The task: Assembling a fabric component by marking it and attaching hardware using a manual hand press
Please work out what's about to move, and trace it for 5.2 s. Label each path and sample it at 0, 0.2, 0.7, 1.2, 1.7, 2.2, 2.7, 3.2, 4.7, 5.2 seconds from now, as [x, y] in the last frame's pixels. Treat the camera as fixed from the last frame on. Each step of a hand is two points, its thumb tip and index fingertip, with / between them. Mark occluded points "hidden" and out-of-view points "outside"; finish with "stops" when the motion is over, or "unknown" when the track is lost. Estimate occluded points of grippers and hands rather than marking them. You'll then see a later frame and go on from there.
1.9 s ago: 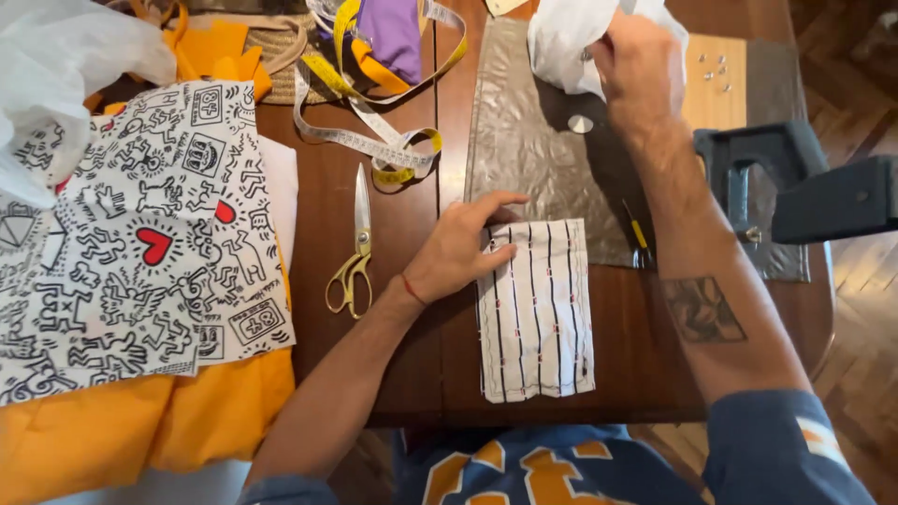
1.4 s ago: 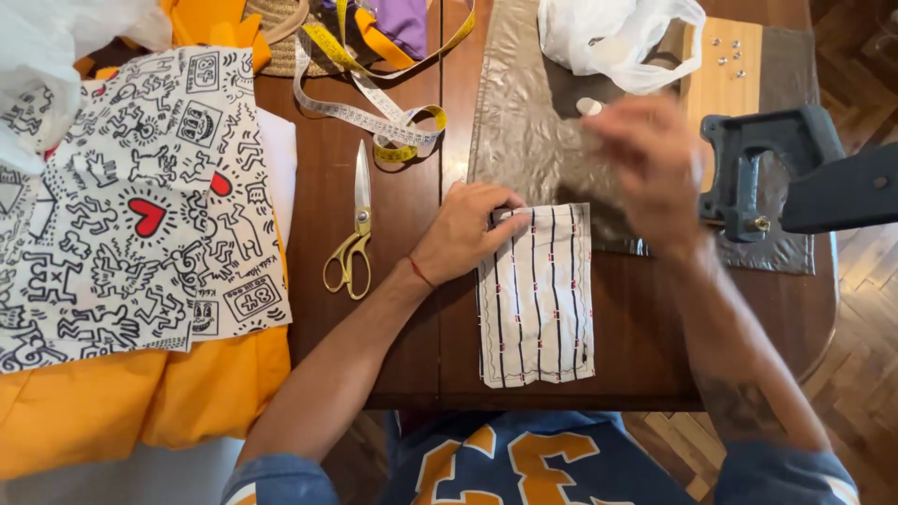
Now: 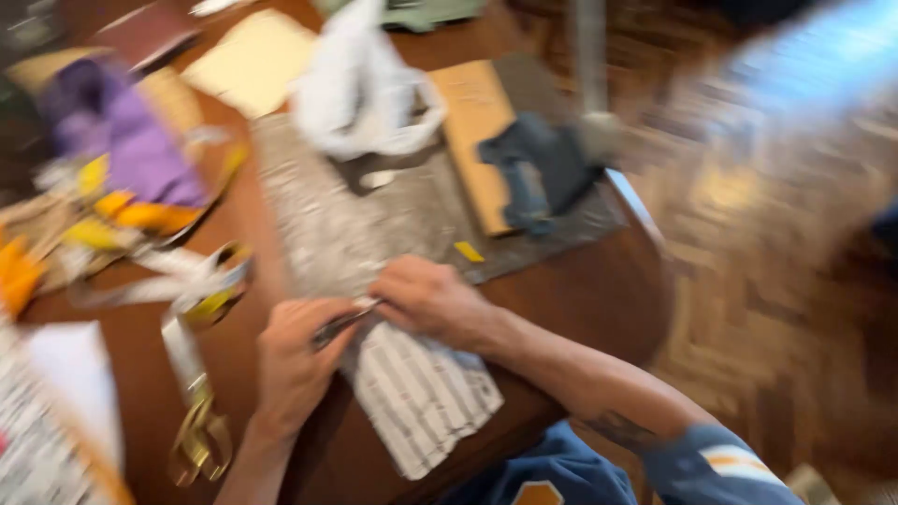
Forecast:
white striped fabric pouch: [418, 393] [416, 390] [401, 367] [395, 365] [401, 370] [401, 374] [432, 399] [397, 396] [395, 411] [395, 405]
left hand: [366, 326]/[363, 309] [348, 327]/[349, 307] [335, 337]/[327, 316] [324, 330]/[337, 314] [329, 347]/[324, 312] [325, 344]/[336, 311] [374, 353]/[374, 341] [378, 380]/[396, 371] [382, 390]/[396, 383] [372, 385]/[395, 376]
right hand: [372, 305]/[375, 300] [375, 314]/[376, 305] [374, 318]/[367, 310] [370, 313]/[367, 305] [364, 319]/[354, 309] [373, 314]/[363, 306] [407, 343]/[395, 324] [422, 370]/[410, 353] [429, 362]/[423, 358] [425, 361]/[424, 366]

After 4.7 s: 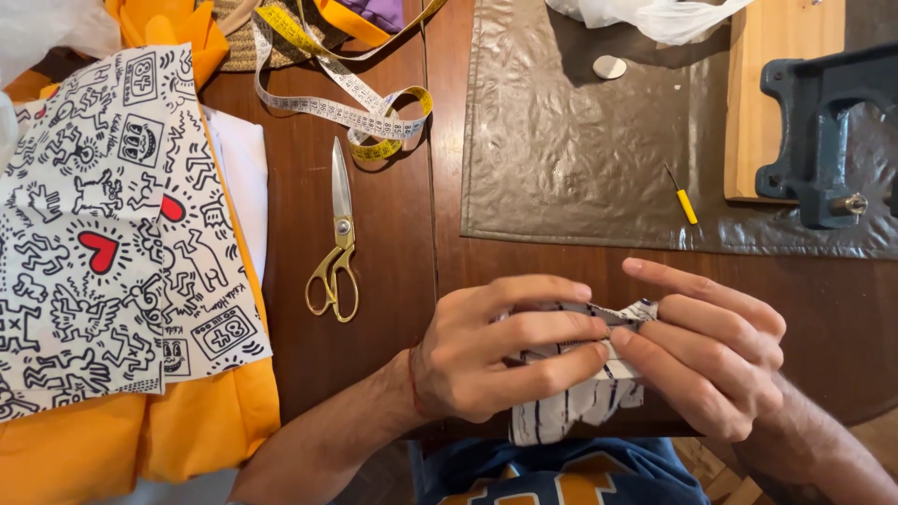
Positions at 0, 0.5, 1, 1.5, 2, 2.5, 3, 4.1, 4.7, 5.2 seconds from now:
white striped fabric pouch: [578, 382] [579, 374] [560, 386] [567, 382] [574, 375] [584, 381] [641, 315] [816, 456] [790, 288] [764, 290]
left hand: [587, 360]/[598, 355] [574, 348]/[596, 344] [575, 346]/[599, 340] [562, 352]/[589, 347] [562, 341]/[588, 333] [584, 370]/[598, 355] [626, 366]/[635, 322] [836, 447]/[809, 400] [833, 208]/[835, 163] [786, 188]/[836, 194]
right hand: [632, 341]/[628, 333] [626, 337]/[623, 341] [610, 350]/[617, 321] [614, 349]/[615, 325] [627, 333]/[621, 329] [641, 352]/[625, 352] [654, 299]/[686, 328] [792, 412]/[833, 339] [850, 210]/outside [799, 212]/[842, 183]

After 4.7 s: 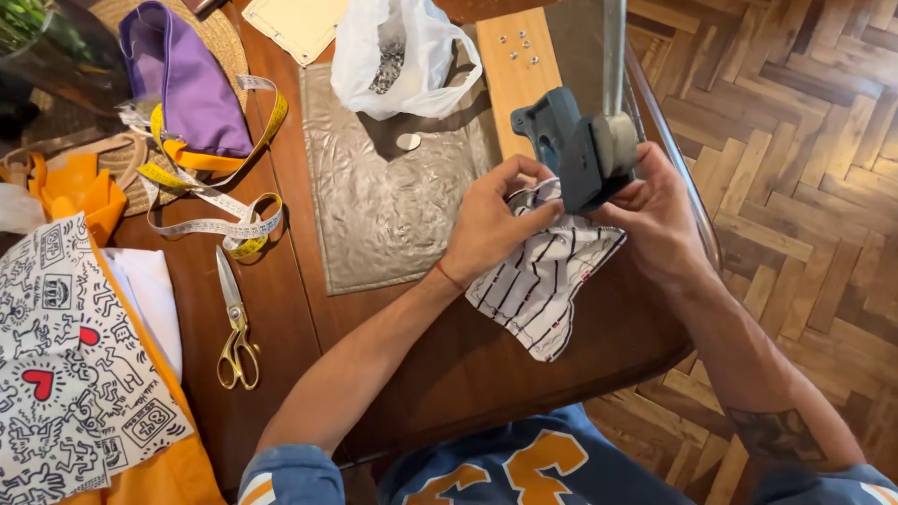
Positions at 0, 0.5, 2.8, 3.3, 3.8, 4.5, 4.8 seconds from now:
white striped fabric pouch: [544, 274] [545, 278] [529, 272] [529, 272] [529, 272] [527, 282] [513, 318]
metal hand press lever: [613, 56] [613, 56] hidden hidden [723, 100] [639, 45] [639, 45]
left hand: [566, 207]/[557, 175] [540, 199]/[562, 197] [550, 91]/[555, 91] [580, 77]/[565, 125] [585, 64]/[561, 105] [551, 208]/[550, 182] [532, 262]/[512, 249]
right hand: [575, 206]/[608, 160] [573, 209]/[591, 182] unknown

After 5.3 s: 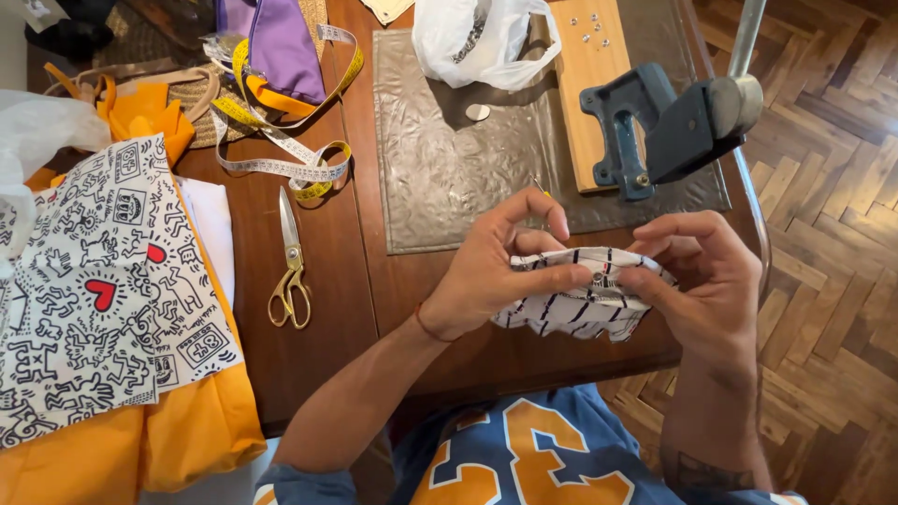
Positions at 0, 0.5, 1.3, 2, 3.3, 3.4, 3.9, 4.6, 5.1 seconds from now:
white striped fabric pouch: [582, 295] [542, 304] [478, 322] [440, 300] [435, 309] [432, 310] [438, 305] [445, 297] [449, 302]
small metal snap cap: hidden hidden hidden hidden hidden [456, 221] [459, 246] [458, 240] [454, 238]
left hand: [584, 275]/[555, 239] [520, 260]/[529, 244] [431, 291]/[410, 254] [433, 256]/[430, 234] [440, 244]/[458, 226] [443, 248]/[454, 220] [437, 246]/[453, 205] [450, 241]/[453, 208] [453, 242]/[450, 218]
right hand: [617, 275]/[645, 236] [603, 289]/[627, 247] [489, 431]/[475, 420] [481, 264]/[477, 247] [466, 192]/[455, 184] [471, 225]/[464, 216] [462, 248]/[460, 245] [464, 234]/[463, 229] [465, 241]/[455, 213]

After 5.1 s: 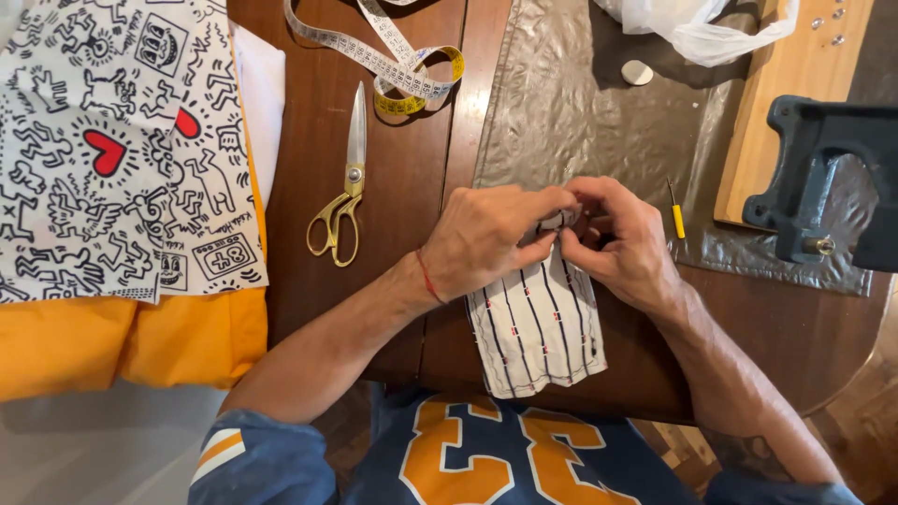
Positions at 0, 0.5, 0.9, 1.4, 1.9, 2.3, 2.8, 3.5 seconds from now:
white striped fabric pouch: [537, 309] [540, 301] [538, 304] [542, 309] [578, 341] [601, 405] [603, 425] [604, 426]
small metal snap cap: [556, 227] [558, 226] [556, 229] [581, 269] [621, 334] [640, 414] [648, 443] [651, 448]
left hand: [553, 231]/[567, 206] [562, 233]/[555, 190] [552, 227]/[553, 181] [559, 242]/[558, 210] [599, 379]/[619, 351] [631, 448]/[639, 449] [638, 471]/[649, 476] [648, 495]/[649, 479]
right hand: [560, 229]/[563, 194] [562, 232]/[560, 226] [561, 232]/[564, 226] [557, 234]/[575, 224] [638, 363]/[639, 333] [657, 408]/[660, 390] [648, 469]/[663, 433] [660, 455]/[670, 425]

